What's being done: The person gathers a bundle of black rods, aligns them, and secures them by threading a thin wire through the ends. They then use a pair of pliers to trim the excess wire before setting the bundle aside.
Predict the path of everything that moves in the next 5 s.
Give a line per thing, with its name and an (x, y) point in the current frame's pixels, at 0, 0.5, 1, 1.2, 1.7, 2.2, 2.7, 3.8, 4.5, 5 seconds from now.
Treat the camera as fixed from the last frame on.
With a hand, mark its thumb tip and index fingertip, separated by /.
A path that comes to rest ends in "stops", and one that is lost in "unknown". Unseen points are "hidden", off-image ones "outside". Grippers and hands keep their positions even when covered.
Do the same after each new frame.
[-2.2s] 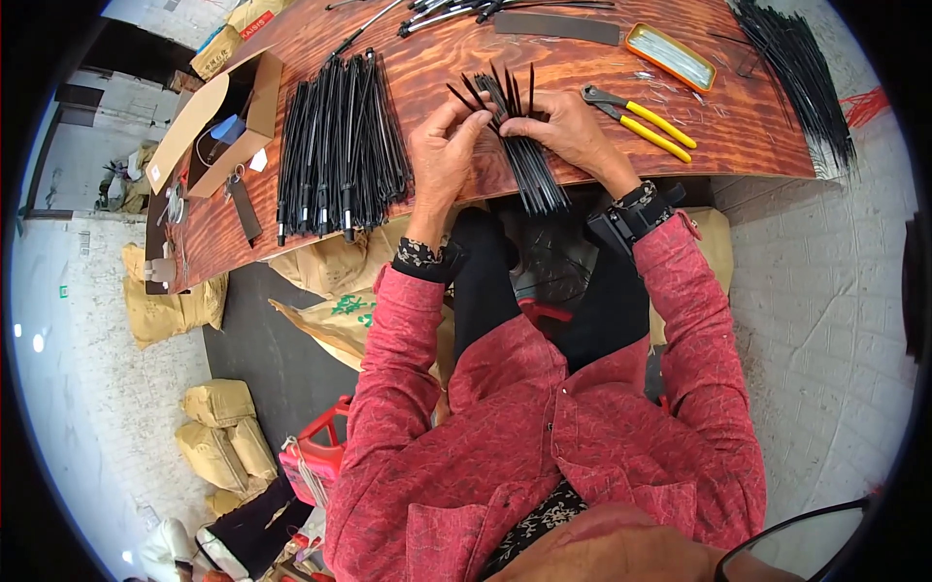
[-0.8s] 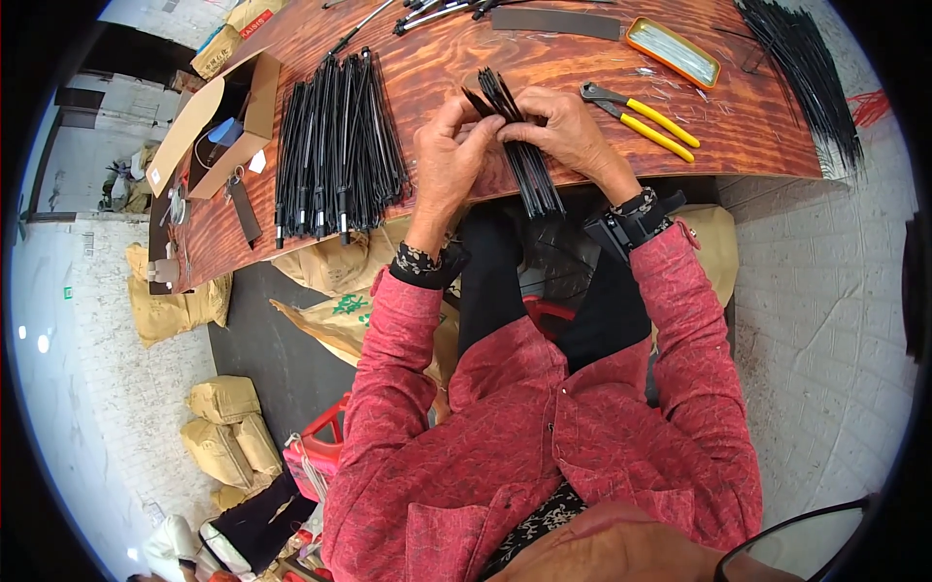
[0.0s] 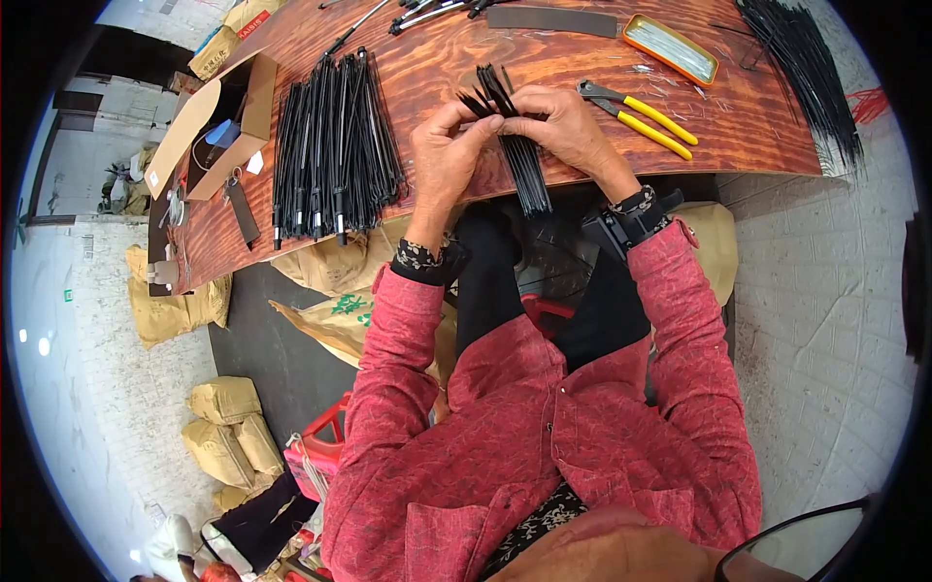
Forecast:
yellow-handled pliers: (635, 116) (635, 116) (635, 116) (635, 116) (635, 116) (635, 116) (635, 116) (635, 116) (635, 116) (684, 124)
left hand: (497, 121)/(494, 108) (500, 117)/(500, 100) (501, 109)/(501, 97) (498, 108)/(498, 98) (496, 109)/(499, 91) (494, 105)/(496, 91) (496, 105)/(498, 87) (505, 92)/(508, 76) (502, 97)/(506, 83) (498, 101)/(504, 87)

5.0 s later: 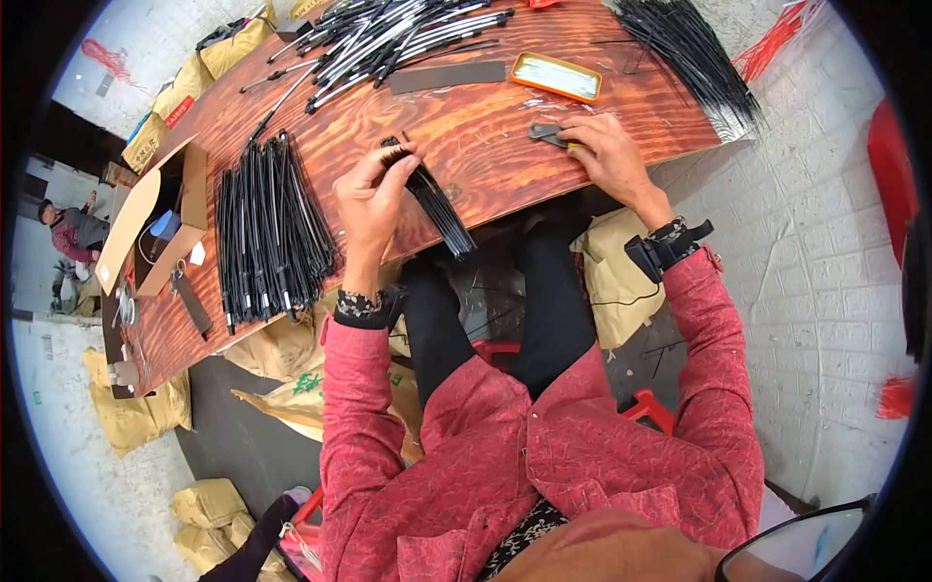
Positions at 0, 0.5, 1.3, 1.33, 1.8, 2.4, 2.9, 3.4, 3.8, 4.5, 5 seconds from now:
thin metal wire: hidden hidden (498, 79) (481, 94) (430, 145) (433, 143) (431, 146) (436, 149) (435, 151) hidden hidden
yellow-handled pliers: (574, 141) (597, 134) stops
left hand: (409, 161)/(413, 148) (416, 162)/(421, 148) (421, 155)/(422, 143) (422, 155)/(423, 143) (428, 159)/(426, 144) (430, 161)/(430, 147) (432, 161)/(430, 146) (437, 163)/(435, 149) (441, 164)/(438, 151) (447, 167)/(445, 150) (445, 166)/(447, 149)
right hand: (571, 148)/(565, 132) (551, 70)/(550, 67) (505, 80)/(500, 76) (490, 92)/(484, 88) (445, 143)/(436, 136) (447, 146)/(442, 140) (445, 146)/(436, 136) (450, 149)/(449, 139) (449, 150)/(447, 139) stops

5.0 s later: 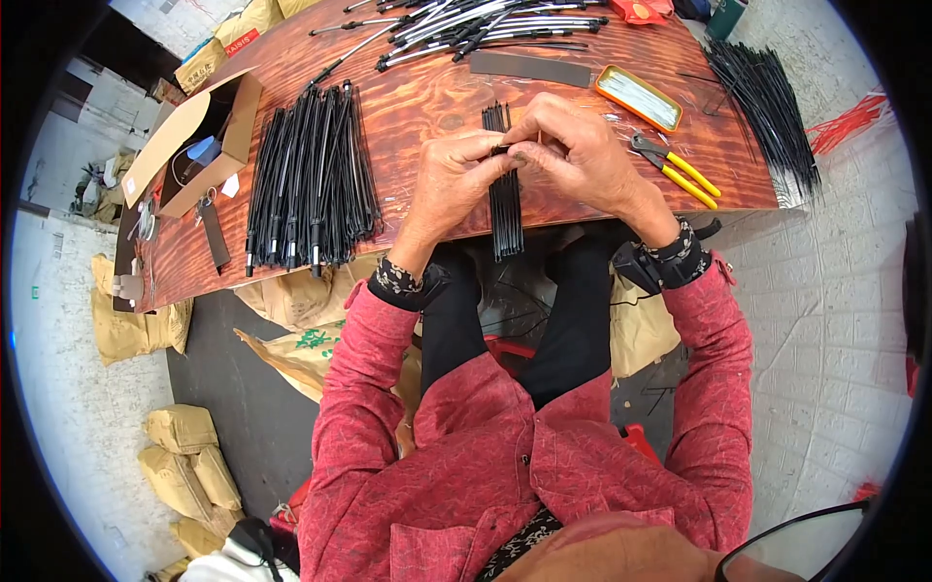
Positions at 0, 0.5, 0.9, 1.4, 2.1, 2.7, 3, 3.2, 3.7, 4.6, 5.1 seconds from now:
bundle of black rods: (504, 185) (504, 185) (506, 185) (506, 188) (505, 187) (505, 190) (502, 189) (522, 192) (516, 194) (509, 191) (504, 192)
left hand: (512, 160)/(518, 143) (513, 158)/(517, 142) (514, 158)/(517, 143) (519, 164)/(520, 156) (518, 160)/(518, 150) (518, 150)/(515, 145) (513, 156)/(517, 150) (542, 172)/(546, 152) (537, 178)/(536, 155) (515, 175)/(519, 167) (511, 175)/(516, 169)
right hand: (520, 150)/(520, 138) (517, 147)/(508, 134) (512, 143)/(508, 134) (524, 145)/(518, 135) (521, 141)/(517, 130) (512, 139)/(512, 127) (489, 132)/(489, 118) (515, 135)/(517, 129) (520, 138)/(517, 126) (521, 160)/(516, 144) (518, 155)/(513, 147)

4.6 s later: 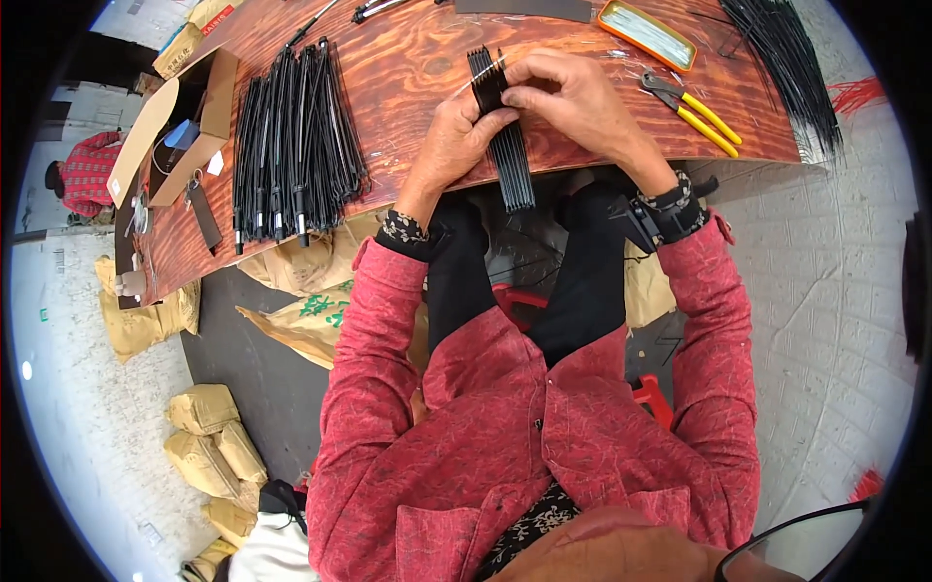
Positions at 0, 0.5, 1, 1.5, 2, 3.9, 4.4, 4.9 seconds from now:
bundle of black rods: (504, 134) (499, 136) (503, 165) (508, 159) (513, 163) (489, 125) (489, 149) (489, 153)
thin metal wire: (479, 77) (470, 72) (481, 131) (529, 193) (538, 196) (480, 93) (484, 136) (501, 143)
left hand: (510, 117)/(514, 107) (505, 116)/(511, 109) (516, 151)/(523, 143) (517, 164)/(535, 145) (526, 165)/(536, 144) (501, 108)/(505, 98) (505, 135)/(507, 123) (503, 142)/(507, 117)
right hand: (514, 98)/(507, 82) (511, 93)/(504, 85) (497, 107)/(488, 100) (488, 68)/(504, 75) (495, 71)/(504, 77) (530, 69)/(517, 56) (535, 107)/(514, 95) (491, 148)/(475, 132)

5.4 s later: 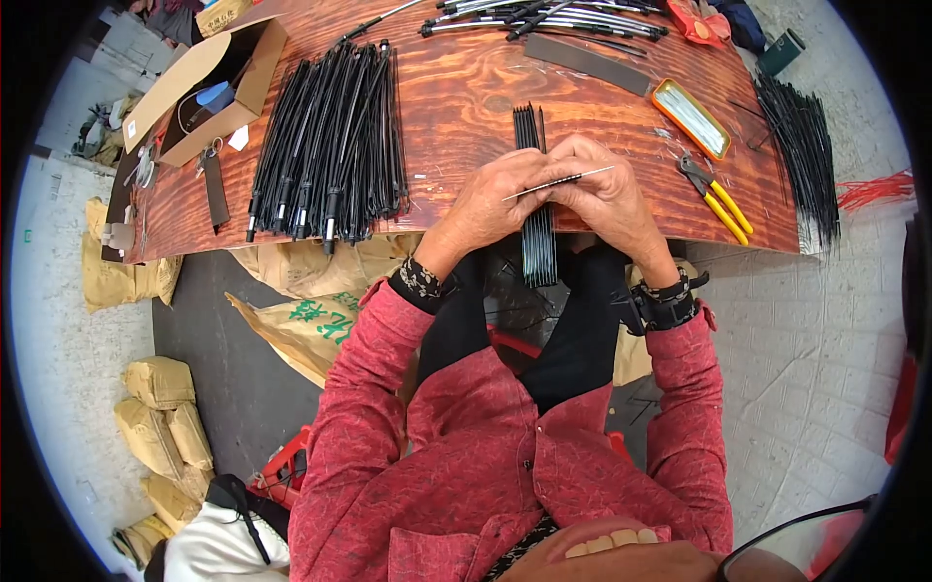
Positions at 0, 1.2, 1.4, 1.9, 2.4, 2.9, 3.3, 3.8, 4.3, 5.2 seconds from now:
bundle of black rods: (536, 201) (533, 241) stops
thin metal wire: (559, 180) (549, 229) (535, 199) (468, 178) (468, 171) (479, 161) (469, 163) (468, 167) (467, 167) (476, 168)
left hand: (550, 191)/(564, 168) (548, 236)/(559, 210) (549, 232)/(548, 212) (549, 211)/(554, 202) (534, 209)/(525, 203) (543, 211)/(542, 199) (534, 204)/(541, 197) (541, 214)/(535, 201) (541, 213)/(541, 199) (537, 210)/(545, 204)
right hand: (543, 194)/(535, 178) (543, 166)/(537, 156) (544, 166)/(538, 154) (544, 161)/(541, 148) (558, 316)/(560, 302) (526, 327)/(537, 317) (531, 323)/(544, 317) (533, 325)/(550, 319) (535, 324)/(548, 320) (531, 326)/(536, 320)

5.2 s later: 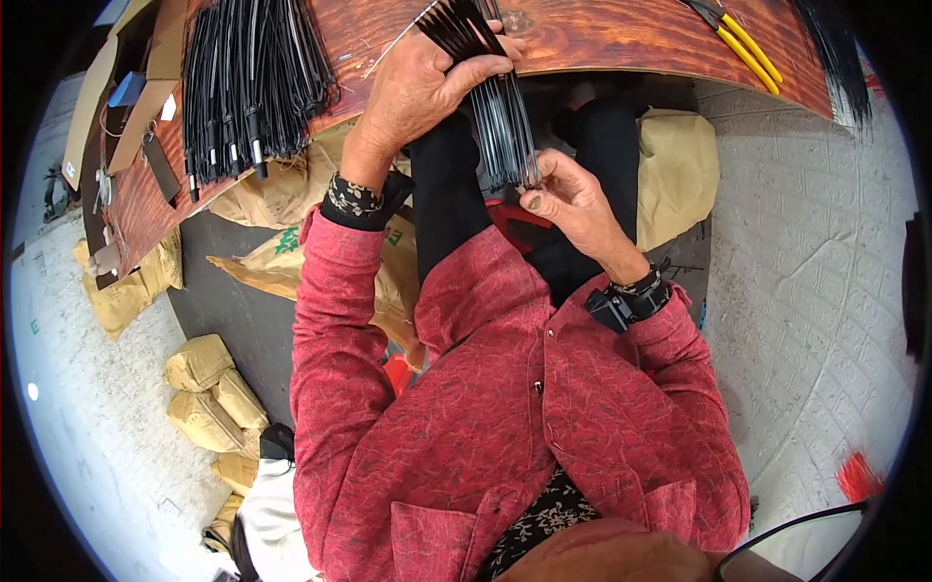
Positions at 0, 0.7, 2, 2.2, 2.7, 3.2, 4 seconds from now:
bundle of black rods: (497, 90) (489, 79) (476, 95) (474, 97) (474, 96) (476, 91) (491, 94)
thin metal wire: (408, 29) (443, 7) (440, 23) (429, 13) (428, 15) (432, 16) (518, 33)
left hand: (498, 58)/(509, 51) (501, 53)/(508, 47) (495, 64)/(509, 57) (490, 69)/(508, 62) (487, 66)/(505, 61) (488, 62)/(502, 58) (519, 84)/(510, 57)
right hand: (523, 200)/(530, 192) (512, 183)/(507, 173) (488, 207)/(476, 204) (485, 209)/(474, 207) (489, 206)/(478, 206) (520, 183)/(516, 170) (534, 6)/outside

